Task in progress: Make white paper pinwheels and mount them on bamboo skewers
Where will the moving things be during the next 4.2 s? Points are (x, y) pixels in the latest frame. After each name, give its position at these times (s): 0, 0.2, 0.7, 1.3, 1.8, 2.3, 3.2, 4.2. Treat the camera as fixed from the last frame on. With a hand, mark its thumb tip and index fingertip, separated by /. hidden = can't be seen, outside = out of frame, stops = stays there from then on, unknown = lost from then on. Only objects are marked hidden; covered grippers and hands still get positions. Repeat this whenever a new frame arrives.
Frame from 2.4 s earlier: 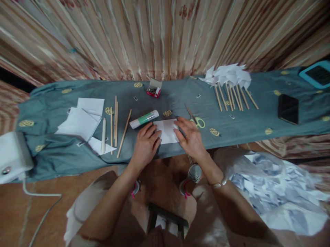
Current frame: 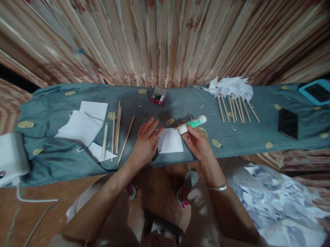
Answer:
green and white glue stick: (192, 124) (192, 126) (181, 129) (178, 129) (176, 129) (174, 131) (177, 132) (178, 129)
left hand: (158, 139)/(164, 130) (171, 156)/(174, 143) (173, 158)/(175, 145) (173, 158)/(174, 146) (173, 159)/(174, 147) (174, 159)/(173, 147) (174, 161)/(175, 148) (174, 161)/(176, 148)
right hand: (187, 126)/(185, 126) (184, 131)/(185, 129) (172, 137)/(175, 134) (170, 138)/(175, 136) (168, 138)/(173, 137) (167, 140)/(171, 136) (170, 142)/(175, 140) (171, 139)/(176, 136)

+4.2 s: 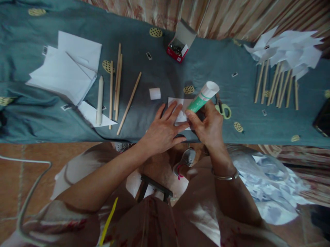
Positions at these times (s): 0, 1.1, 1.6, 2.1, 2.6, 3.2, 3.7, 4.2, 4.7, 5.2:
green and white glue stick: (201, 99) (195, 101) (198, 102) (200, 100) (195, 100) (232, 105) (231, 107) (218, 109) (212, 110) (203, 112)
white glue stick cap: (155, 93) (155, 93) (155, 93) (155, 93) (155, 93) (155, 93) (166, 101) (180, 112) (181, 114) (178, 115)
left hand: (184, 138)/(188, 125) (184, 139)/(187, 125) (184, 139)/(188, 125) (184, 139)/(189, 124) (184, 139)/(188, 125) (180, 125)/(185, 111) (169, 107)/(168, 95) (185, 120)/(181, 107) (183, 121)/(181, 107) (180, 121)/(180, 110)
right hand: (187, 111)/(193, 109) (183, 112)/(186, 110) (185, 115)/(191, 112) (186, 112)/(192, 109) (183, 112)/(187, 109) (227, 104)/(219, 105) (229, 107)/(220, 103) (215, 111)/(211, 109) (211, 114)/(208, 113) (198, 117)/(192, 116)

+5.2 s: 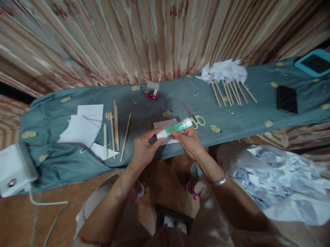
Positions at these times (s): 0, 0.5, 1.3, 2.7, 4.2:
green and white glue stick: (176, 128) (156, 121) (147, 121) stops
white glue stick cap: (161, 134) (144, 130) (136, 128) stops
left hand: (164, 138)/(163, 130) (152, 129)/(150, 124) (173, 144)/(172, 140) (173, 151)/(176, 145) (172, 150)/(175, 150)
right hand: (170, 132)/(170, 132) (175, 132)/(174, 128) (184, 138)/(176, 134) (177, 143)/(175, 144) (177, 146)/(175, 147)

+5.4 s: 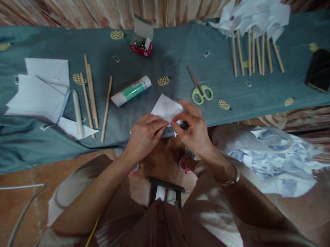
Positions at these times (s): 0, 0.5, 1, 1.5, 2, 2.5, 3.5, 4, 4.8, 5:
left hand: (166, 126)/(169, 126) (165, 127)/(169, 126) (161, 124)/(163, 122) (168, 131)/(164, 124) (165, 129)/(167, 126) (162, 132)/(165, 130) (163, 134)/(168, 131) stops
right hand: (174, 122)/(171, 122) (174, 127)/(162, 121) (186, 119)/(174, 108) (181, 124)/(172, 117) (179, 127)/(172, 119) (173, 125)/(172, 125) (168, 121)/(166, 122) (166, 121)/(166, 122) (166, 122)/(163, 123) (168, 124)/(161, 123)

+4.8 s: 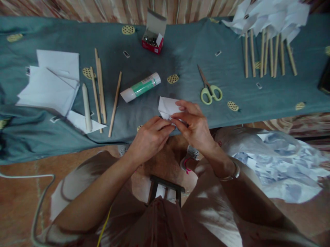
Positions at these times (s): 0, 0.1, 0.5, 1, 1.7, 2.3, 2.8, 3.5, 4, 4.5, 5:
left hand: (170, 132)/(175, 130) (170, 133)/(175, 130) (170, 131)/(172, 130) (162, 119)/(166, 118) (172, 126)/(172, 124) (171, 129)/(171, 128) (173, 129)/(172, 127) stops
right hand: (174, 120)/(170, 120) (176, 122)/(169, 121) (173, 125)/(165, 125) (188, 115)/(180, 109) (183, 126)/(179, 117) (185, 123)/(181, 123) (179, 117)/(177, 118) (175, 115)/(174, 117) (175, 115)/(174, 117) (175, 115)/(172, 115) (175, 120)/(167, 119)

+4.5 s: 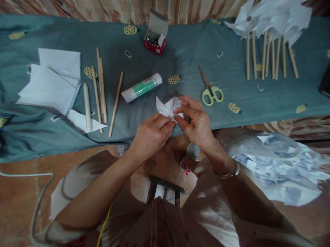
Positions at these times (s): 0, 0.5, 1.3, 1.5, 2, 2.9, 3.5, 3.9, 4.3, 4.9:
left hand: (173, 128)/(175, 125) (173, 129)/(174, 126) (161, 120)/(164, 117) (160, 119)/(165, 115) (175, 129)/(175, 124) unknown
right hand: (176, 116)/(172, 115) (175, 121)/(167, 119) (190, 110)/(184, 99) (188, 112)/(184, 104) (188, 113)/(184, 109) (191, 121)/(186, 113) (186, 126)/(185, 123) (181, 122)/(179, 122) (179, 120)/(176, 122) (186, 119)/(172, 117)

